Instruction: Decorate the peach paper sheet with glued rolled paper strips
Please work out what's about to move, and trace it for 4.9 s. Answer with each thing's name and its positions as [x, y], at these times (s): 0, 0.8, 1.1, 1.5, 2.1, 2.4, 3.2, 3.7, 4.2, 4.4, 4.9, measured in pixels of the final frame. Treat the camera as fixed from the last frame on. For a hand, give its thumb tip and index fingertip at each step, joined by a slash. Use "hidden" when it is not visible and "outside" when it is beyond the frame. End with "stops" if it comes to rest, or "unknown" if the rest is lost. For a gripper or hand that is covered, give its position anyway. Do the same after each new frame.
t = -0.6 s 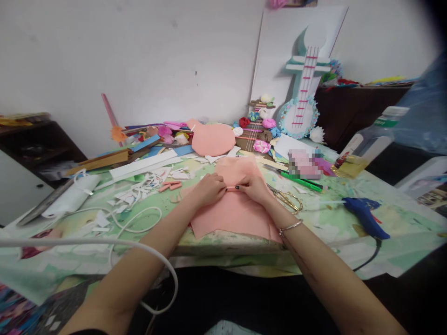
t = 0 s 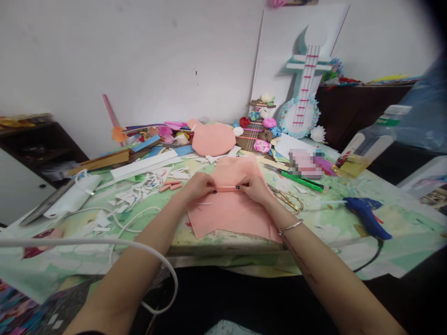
narrow rolled peach paper strip: [227, 189] [232, 187] [233, 187] [233, 188] [234, 187] [233, 185] [232, 182] [232, 182] [233, 181] [233, 184] [236, 194]
left hand: [214, 188]/[215, 190] [227, 187]/[234, 191] [227, 186]/[234, 190] [230, 188]/[234, 188] [230, 187]/[231, 188] [230, 184]/[228, 187] [229, 189]/[231, 182] [227, 187]/[230, 175] [228, 184]/[229, 185] [230, 185]/[226, 192] [235, 200]/[236, 196]
right hand: [234, 186]/[234, 182] [234, 184]/[234, 182] [235, 184]/[235, 181] [234, 187]/[234, 183] [233, 185]/[233, 182] [234, 181]/[234, 178] [237, 181]/[232, 177] [237, 186]/[233, 177] [237, 182]/[234, 181] [238, 182]/[239, 186] [237, 185]/[239, 191]

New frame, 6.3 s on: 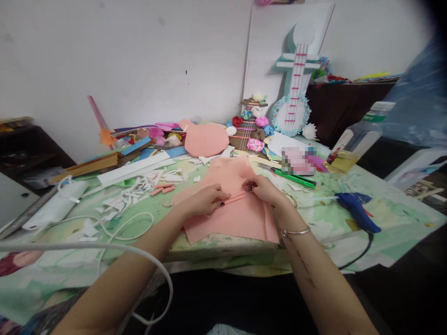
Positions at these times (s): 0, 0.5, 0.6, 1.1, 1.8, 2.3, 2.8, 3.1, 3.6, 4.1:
left hand: [221, 201]/[226, 207] [221, 202]/[229, 206] [221, 202]/[229, 205] [221, 201]/[225, 207] [221, 201]/[226, 207] [221, 200]/[229, 203] [217, 201]/[226, 197] [217, 201]/[223, 196] [227, 202]/[230, 195] [228, 198]/[230, 203]
right hand: [241, 187]/[241, 186] [240, 189]/[240, 185] [240, 189]/[240, 186] [239, 187]/[238, 184] [234, 196]/[231, 196] stops

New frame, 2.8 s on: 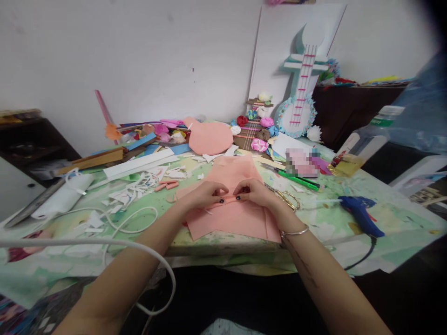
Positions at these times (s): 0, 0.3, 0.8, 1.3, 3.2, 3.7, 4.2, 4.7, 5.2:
blue hot glue gun: [359, 209] [359, 209] [359, 209] [359, 209] hidden [269, 164] [250, 183] stops
left hand: [220, 199]/[229, 195] [220, 199]/[227, 194] [230, 200]/[234, 194] [231, 196]/[233, 201] [231, 196]/[230, 200] [231, 192]/[230, 199] [230, 194]/[232, 197] [227, 193]/[229, 194] [225, 193]/[228, 193]

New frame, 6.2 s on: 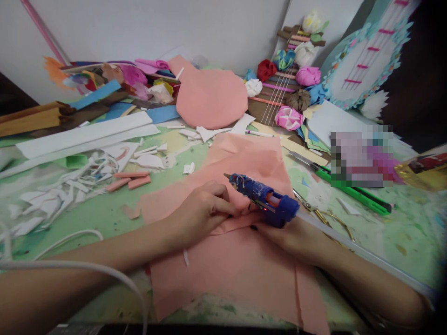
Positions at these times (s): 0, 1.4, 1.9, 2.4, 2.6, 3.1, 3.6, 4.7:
blue hot glue gun: [266, 198] [305, 185] [284, 211] [280, 214] [279, 214] [287, 210] [287, 209] [309, 208]
left hand: [233, 211]/[242, 217] [235, 225]/[233, 214] [237, 223]/[235, 214] [239, 223]/[234, 214] [239, 224]/[234, 215] stops
right hand: [258, 221]/[247, 211] [280, 204]/[277, 194] [277, 227]/[258, 211] [269, 229]/[250, 211] [266, 228]/[248, 208] [276, 226]/[256, 202] [278, 227]/[258, 202] [298, 221]/[279, 208]

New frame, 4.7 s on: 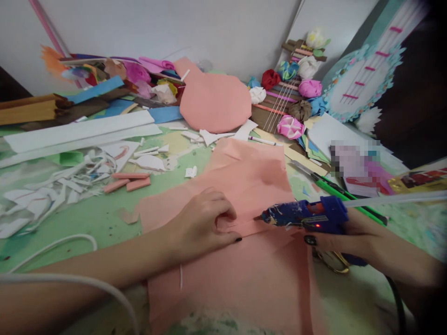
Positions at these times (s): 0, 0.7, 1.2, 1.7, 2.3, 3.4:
blue hot glue gun: [310, 218] [351, 231] hidden hidden [408, 255] [408, 255]
left hand: [239, 233]/[234, 223] [239, 232]/[233, 223] [238, 232]/[233, 210] [237, 232]/[230, 212] [238, 233]/[224, 222] [237, 231]/[226, 235]
right hand: [305, 234]/[283, 218] [336, 249]/[317, 219] unknown

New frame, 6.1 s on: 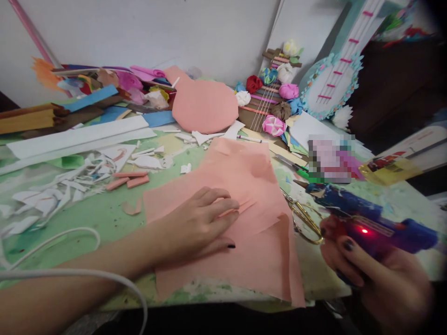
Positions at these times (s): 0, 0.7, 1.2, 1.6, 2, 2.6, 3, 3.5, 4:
narrow rolled peach paper strip: [239, 210] [236, 212] [231, 213] stops
blue hot glue gun: [367, 223] [282, 205] [303, 213] [291, 243] [280, 238] [277, 238] [287, 235] [293, 226] [285, 234]
left hand: [233, 242]/[239, 219] [228, 249]/[238, 214] [218, 229]/[223, 226] [216, 221]/[221, 226] [222, 215]/[223, 211] [222, 218]/[227, 215] stops
right hand: [334, 232]/[317, 234] [259, 218]/[253, 198] [278, 226]/[272, 216] [279, 259]/[273, 232] [268, 248]/[258, 235] [268, 248]/[260, 243] [276, 246]/[268, 226] [279, 235]/[272, 219] [273, 244]/[265, 232]

